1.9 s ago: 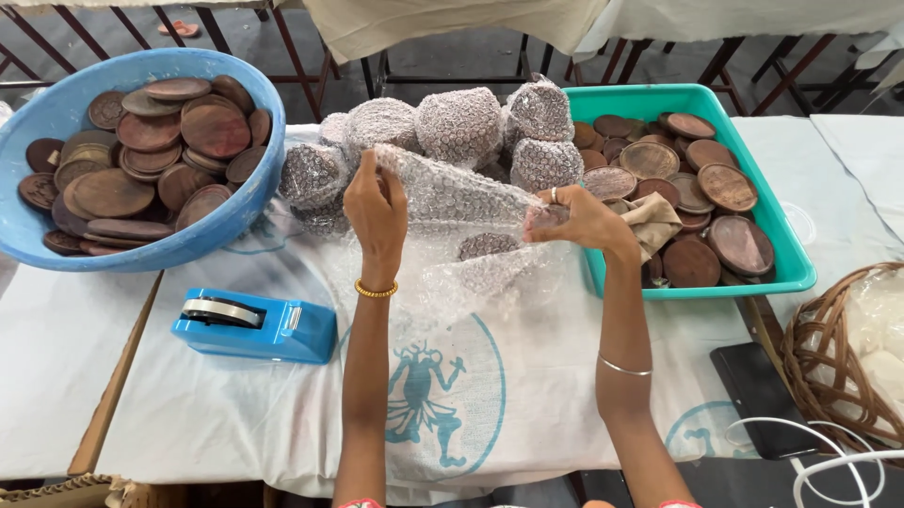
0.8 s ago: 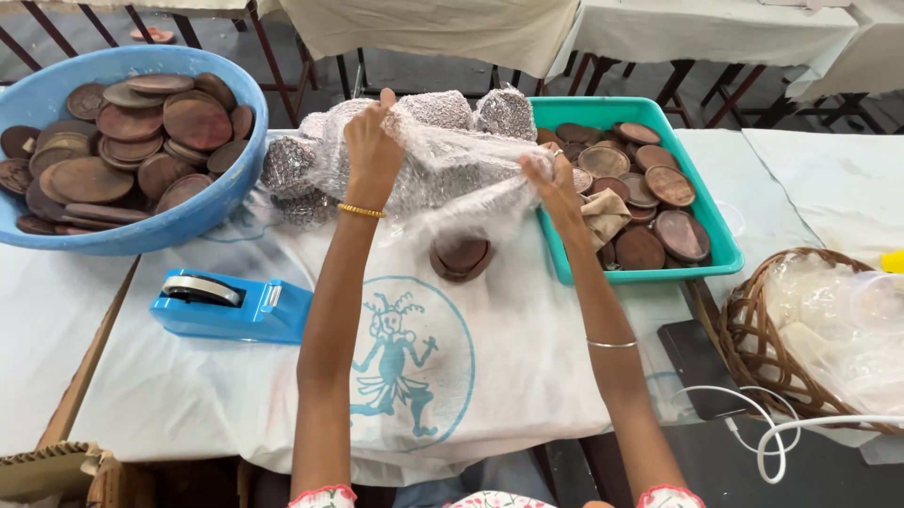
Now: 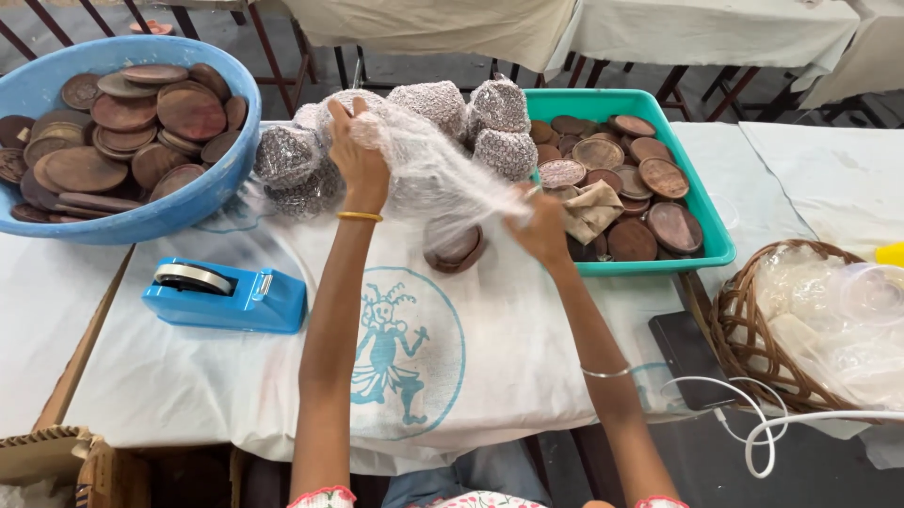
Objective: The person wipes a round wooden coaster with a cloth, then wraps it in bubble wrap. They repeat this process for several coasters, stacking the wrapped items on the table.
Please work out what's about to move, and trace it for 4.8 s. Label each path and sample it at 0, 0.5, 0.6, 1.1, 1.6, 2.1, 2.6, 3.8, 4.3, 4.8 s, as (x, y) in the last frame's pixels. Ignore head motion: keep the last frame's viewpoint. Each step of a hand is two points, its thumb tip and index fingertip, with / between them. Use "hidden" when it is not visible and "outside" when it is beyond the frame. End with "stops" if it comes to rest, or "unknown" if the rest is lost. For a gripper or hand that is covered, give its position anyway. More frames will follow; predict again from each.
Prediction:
clear bubble wrap sheet: (431, 176) (373, 202) (375, 200) (437, 186) (456, 274) (462, 242) (461, 236) (480, 256) (480, 257) (477, 248)
stack of round wooden coasters: (453, 246) (453, 246) (453, 246) (453, 246) (453, 246) (453, 246) (453, 246) (453, 246) (453, 246) (472, 244)
left hand: (369, 136)/(361, 115) (375, 132)/(378, 97) (375, 132)/(377, 97) (375, 138)/(380, 99) (499, 208)/(479, 129) (429, 150)/(427, 145) (377, 167)/(377, 164) (479, 280)/(480, 211) (481, 286)/(477, 214) (476, 286)/(456, 195)
right hand: (497, 232)/(496, 207) (479, 216)/(454, 195) (465, 221)/(451, 206) (521, 164)/(516, 160) (502, 211)/(512, 193) (497, 232)/(495, 220) (515, 219)/(522, 193) (496, 226)/(512, 212) (470, 280)/(471, 210) (479, 281)/(486, 208)

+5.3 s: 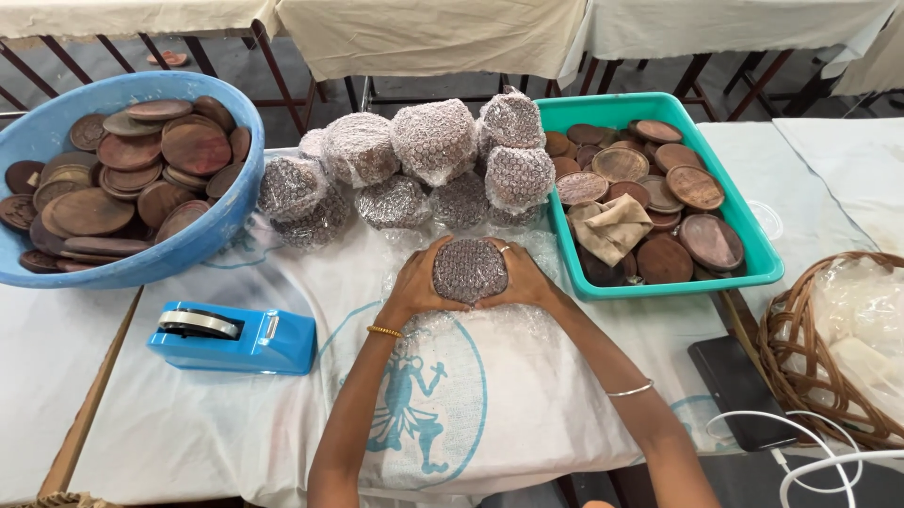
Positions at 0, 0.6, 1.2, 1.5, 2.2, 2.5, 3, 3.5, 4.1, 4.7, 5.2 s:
clear bubble wrap sheet: (469, 277) (470, 276) (472, 288) (469, 297) (477, 300) (494, 301) (490, 296) (481, 294) (458, 304) stops
stack of round wooden coasters: (469, 271) (470, 267) (477, 278) (476, 285) (483, 292) (488, 296) (486, 293) (483, 291) (481, 296) stops
left hand: (467, 315)/(449, 234) (473, 302)/(437, 224) (471, 269)/(453, 264) (470, 280)/(447, 277) (470, 284)/(462, 244) (475, 288)/(474, 231) (469, 280)/(472, 242) (470, 283)/(481, 274) (392, 277)/(432, 258) (409, 289)/(438, 261) (422, 299)/(442, 291)
right hand: (479, 310)/(488, 239) (479, 296)/(497, 233) (493, 259)/(502, 251) (494, 283)/(515, 280) (516, 307)/(530, 263) (535, 260)/(522, 247) (529, 289)/(510, 263) (497, 284)/(494, 260) (492, 271)/(498, 261) (496, 268)/(498, 268) (500, 273)/(503, 277)

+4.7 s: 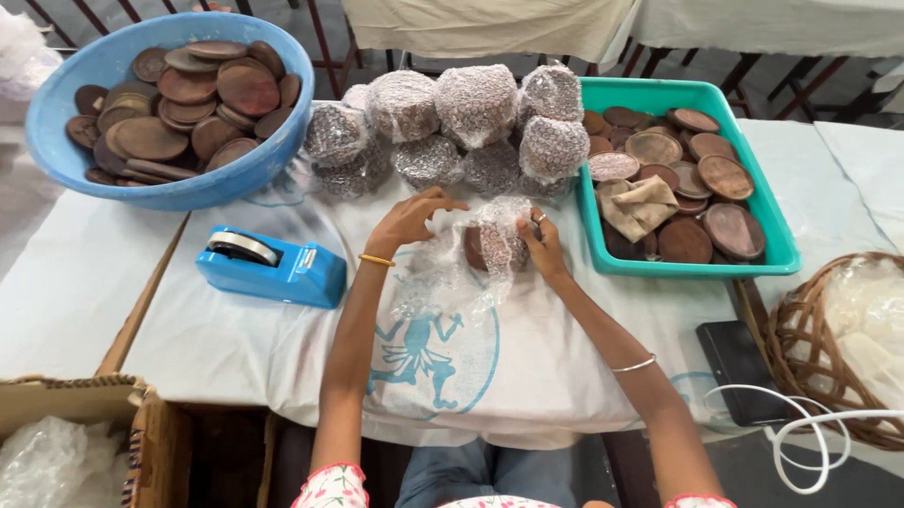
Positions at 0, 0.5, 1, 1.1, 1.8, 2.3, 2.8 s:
clear bubble wrap sheet: (466, 261) (471, 256) (464, 266) (465, 265) (472, 266) (484, 260) (484, 260)
left hand: (429, 233)/(461, 208) (440, 243)/(462, 235) (440, 239)/(463, 232) (441, 239)/(465, 233) (480, 243)/(487, 231) (500, 240)/(493, 216) (503, 245)/(491, 211)
right hand: (517, 221)/(519, 223) (521, 226)/(523, 232) (517, 233)/(511, 220) (514, 235)/(512, 224) (497, 244)/(513, 225) (506, 253)/(513, 214) (525, 267)/(499, 243)

